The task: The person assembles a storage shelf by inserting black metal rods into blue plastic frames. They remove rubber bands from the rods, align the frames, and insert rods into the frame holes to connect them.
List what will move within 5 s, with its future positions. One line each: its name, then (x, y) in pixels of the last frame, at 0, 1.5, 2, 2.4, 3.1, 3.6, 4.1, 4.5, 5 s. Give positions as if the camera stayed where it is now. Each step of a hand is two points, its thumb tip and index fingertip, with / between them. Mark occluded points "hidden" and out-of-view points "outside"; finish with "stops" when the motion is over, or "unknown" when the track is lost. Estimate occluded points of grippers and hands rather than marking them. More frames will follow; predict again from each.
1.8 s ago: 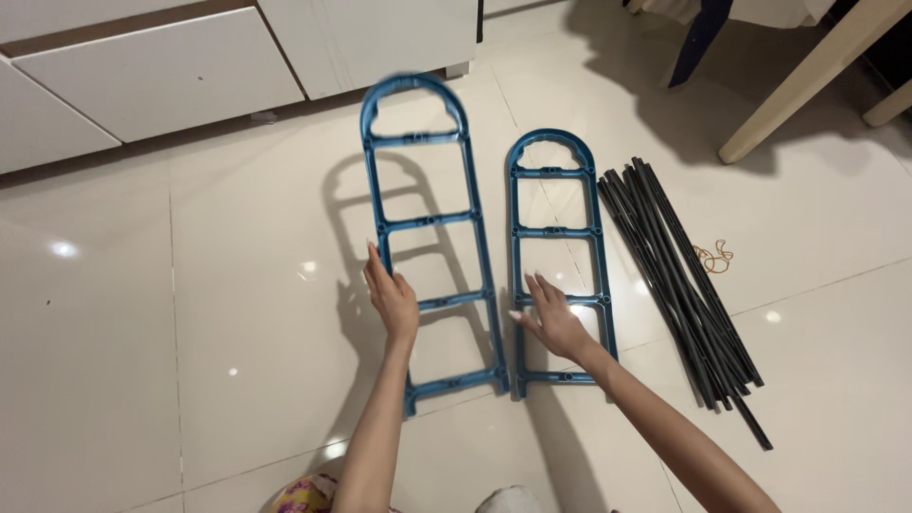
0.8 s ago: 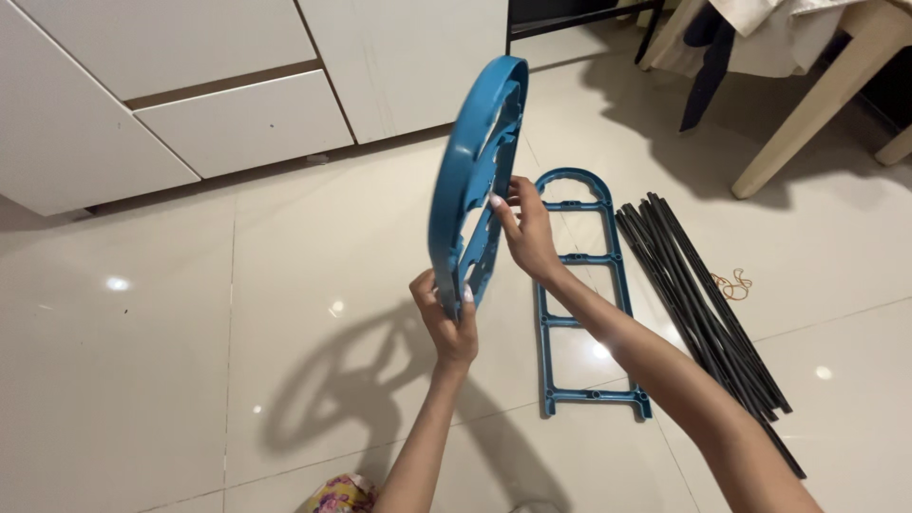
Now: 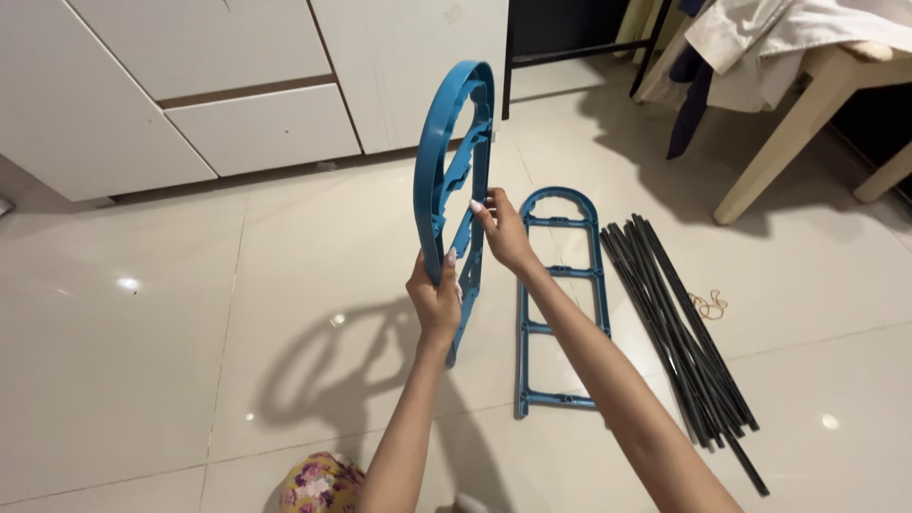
blue plastic shelf frame: (457, 207) (470, 186) (467, 189) (466, 204) (459, 195) (469, 198) (483, 182) (483, 180) (474, 191)
black metal rod: hidden hidden hidden hidden hidden hidden hidden (681, 325) (670, 300)
left hand: (452, 251)/(451, 248) (449, 265)/(463, 256) (451, 265)/(465, 259) (466, 257)/(474, 249) (459, 221)/(426, 181) (467, 234)/(434, 196) (454, 225)/(418, 186) (456, 231)/(417, 191) (461, 226)/(425, 189)
right hand: (474, 201)/(482, 194) (482, 197)/(487, 188) (481, 196)/(487, 187) (477, 196)/(483, 184) (473, 208)/(487, 169) (606, 272)/(628, 249) (664, 309)/(680, 288) (675, 316)/(674, 309) (659, 295)/(664, 284)

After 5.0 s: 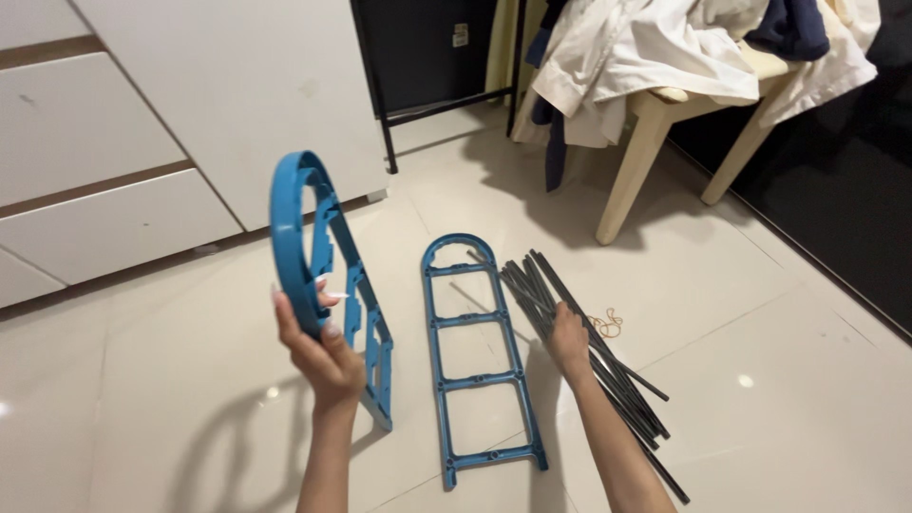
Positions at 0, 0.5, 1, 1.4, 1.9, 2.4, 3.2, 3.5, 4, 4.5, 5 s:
blue plastic shelf frame: (335, 285) (327, 293) (301, 305) (311, 298) (316, 292) (292, 306) (306, 323) (287, 330) (321, 320) (419, 401) (424, 383)
black metal rod: (567, 325) (492, 273) (484, 281) (494, 282) (513, 274) (516, 269) (517, 265) (516, 267) (528, 295) (526, 348) (512, 360)
left hand: (328, 323)/(280, 295) (328, 318)/(280, 291) (285, 310)/(242, 282) (300, 321)/(264, 278) (299, 312)/(276, 274) (261, 316)/(237, 266) (291, 312)/(277, 275) (247, 300)/(239, 264) (154, 339)/(165, 315) (269, 352)/(287, 345) (283, 332)/(299, 334)
right hand: (557, 322)/(559, 311) (482, 281)/(508, 280) (469, 290)/(481, 279) (472, 283)/(470, 267) (482, 283)/(490, 269) (471, 276)/(485, 266) (475, 256)/(484, 250) (471, 263)/(479, 254) (480, 284)/(487, 278) (477, 338)/(483, 336) (457, 356)/(480, 357)

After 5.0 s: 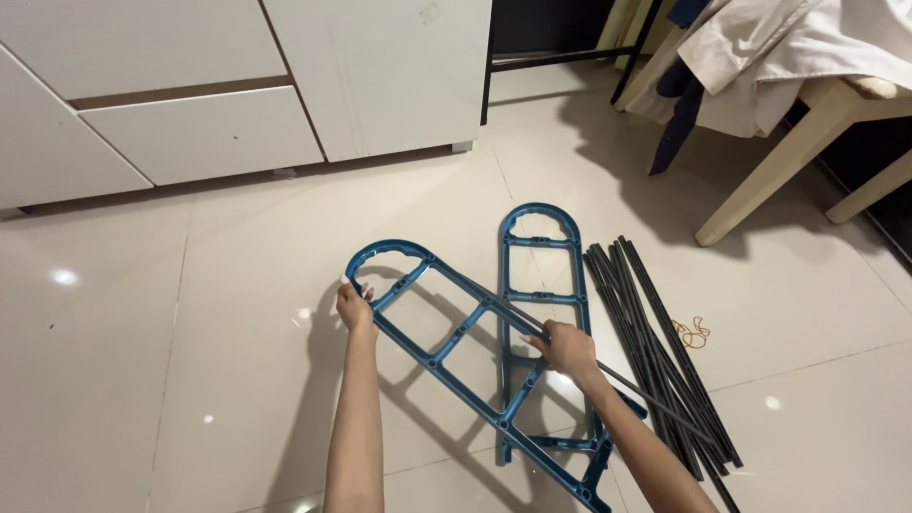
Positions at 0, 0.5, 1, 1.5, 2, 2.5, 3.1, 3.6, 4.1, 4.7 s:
blue plastic shelf frame: (477, 356) (447, 323) (443, 348) (450, 356) (435, 351) (441, 356) (446, 359) (450, 358) (465, 360) (501, 358)
blue plastic shelf frame: (549, 328) (549, 328) (549, 328) (549, 328) (549, 328) (580, 320) (571, 318) (530, 280) (519, 253) (517, 245)
black metal rod: (584, 356) (507, 325) (519, 335) (497, 283) (569, 247) (549, 318) (547, 343) (544, 311) (536, 293) (498, 245)
left hand: (343, 275)/(357, 279) (411, 317)/(397, 292) (403, 350)/(398, 311) (406, 358)/(394, 325) (403, 360)/(369, 333) (422, 379)/(400, 347) (419, 379)/(415, 354) (399, 370)/(408, 346) (434, 397)/(450, 378) (495, 405)/(483, 388)
right hand: (524, 339)/(547, 344) (494, 323)/(507, 331) (515, 293)/(502, 291) (518, 277)/(515, 274) (528, 261)/(523, 275) (531, 322)/(548, 317) (538, 343)/(542, 337) (532, 308)/(525, 300) (535, 288)/(526, 283) (518, 286)/(517, 281)

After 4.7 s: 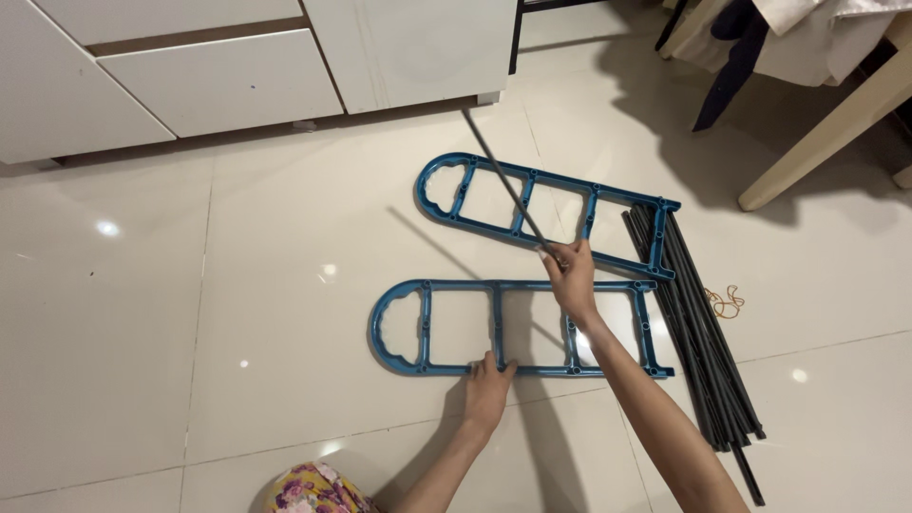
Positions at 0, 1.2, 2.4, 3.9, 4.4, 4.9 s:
black metal rod: (523, 211) (451, 189) (481, 207) (414, 211) (411, 200) (361, 210)
left hand: (511, 375)/(500, 358) (418, 299)/(414, 274) (390, 307)/(403, 282) (427, 220)/(437, 225) (428, 252)/(433, 252) (423, 277)/(424, 276)
right hand: (542, 256)/(542, 250) (418, 233)/(429, 236) (432, 242)/(440, 250) (446, 309)/(444, 289) (449, 322)/(452, 288) (454, 323)/(452, 288)

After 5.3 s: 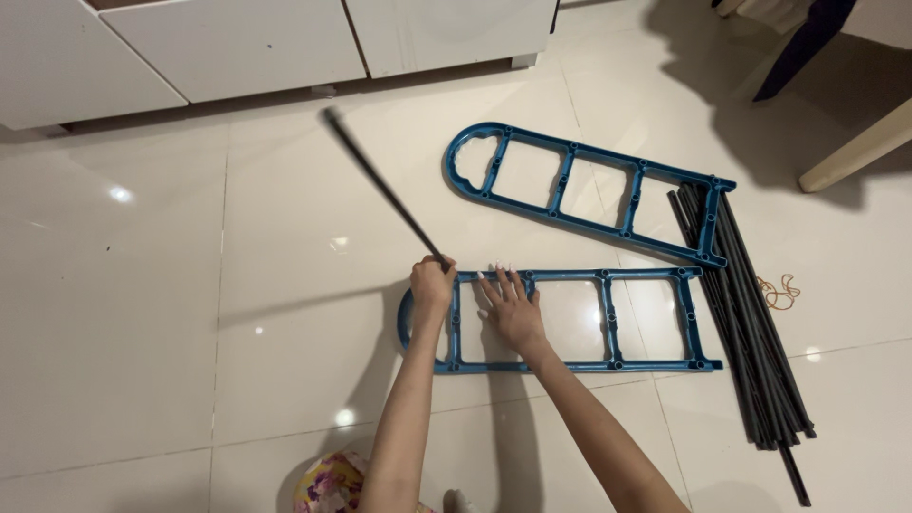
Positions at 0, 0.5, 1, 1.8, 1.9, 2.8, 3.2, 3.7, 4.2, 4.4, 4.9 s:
black metal rod: (392, 200) (403, 224) (406, 231) (348, 207) (343, 206) (421, 203) (423, 200) (434, 217) (436, 229) (450, 199) (457, 212)
left hand: (453, 267)/(452, 264) (449, 266)/(447, 269) (447, 268)/(446, 268) (445, 265)/(444, 264) (446, 262)/(442, 263) (457, 263)/(447, 271) (456, 263)/(449, 280) (460, 265)/(451, 278) (459, 228)/(468, 261) (464, 219)/(467, 256) (472, 233)/(479, 254)

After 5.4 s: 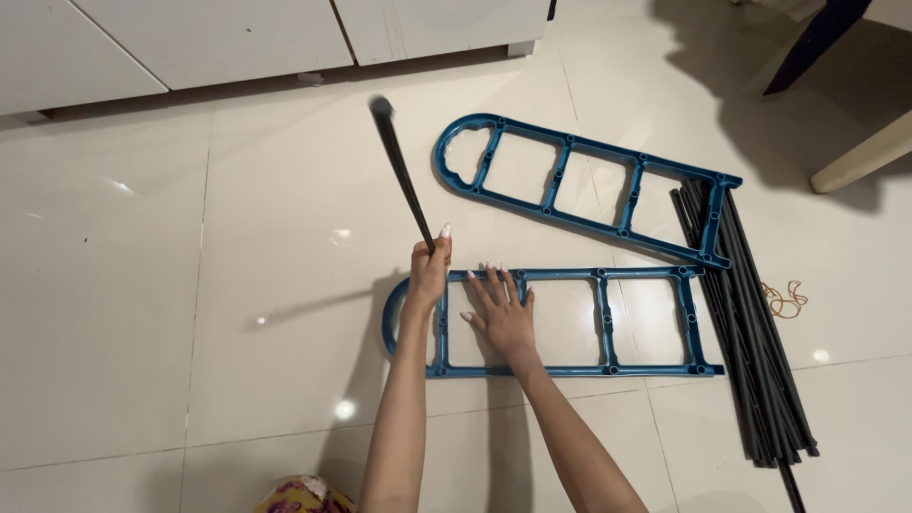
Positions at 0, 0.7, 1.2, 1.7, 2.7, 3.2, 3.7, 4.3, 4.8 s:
blue plastic shelf frame: (551, 322) (548, 325) (547, 325) (551, 324) (545, 331) (543, 335) (530, 334) (522, 330) (522, 339)
black metal rod: (415, 204) (486, 190) (485, 189) (437, 203) (428, 212) (423, 226) (410, 223) (392, 223) (392, 223)
left hand: (446, 230)/(443, 267) (470, 238)/(469, 258) (463, 233)/(462, 260) (438, 236)/(442, 263) (439, 244)/(444, 275) (438, 270)/(443, 265) (430, 281)/(416, 270) (460, 346)/(453, 312) (516, 380)/(491, 331)
right hand: (463, 317)/(471, 275) (462, 317)/(473, 278) (463, 319)/(472, 278) (461, 319)/(470, 278) (481, 334)/(496, 286) (506, 345)/(528, 311) (503, 358)/(515, 322) (503, 357)/(514, 322) (566, 369)/(594, 339)

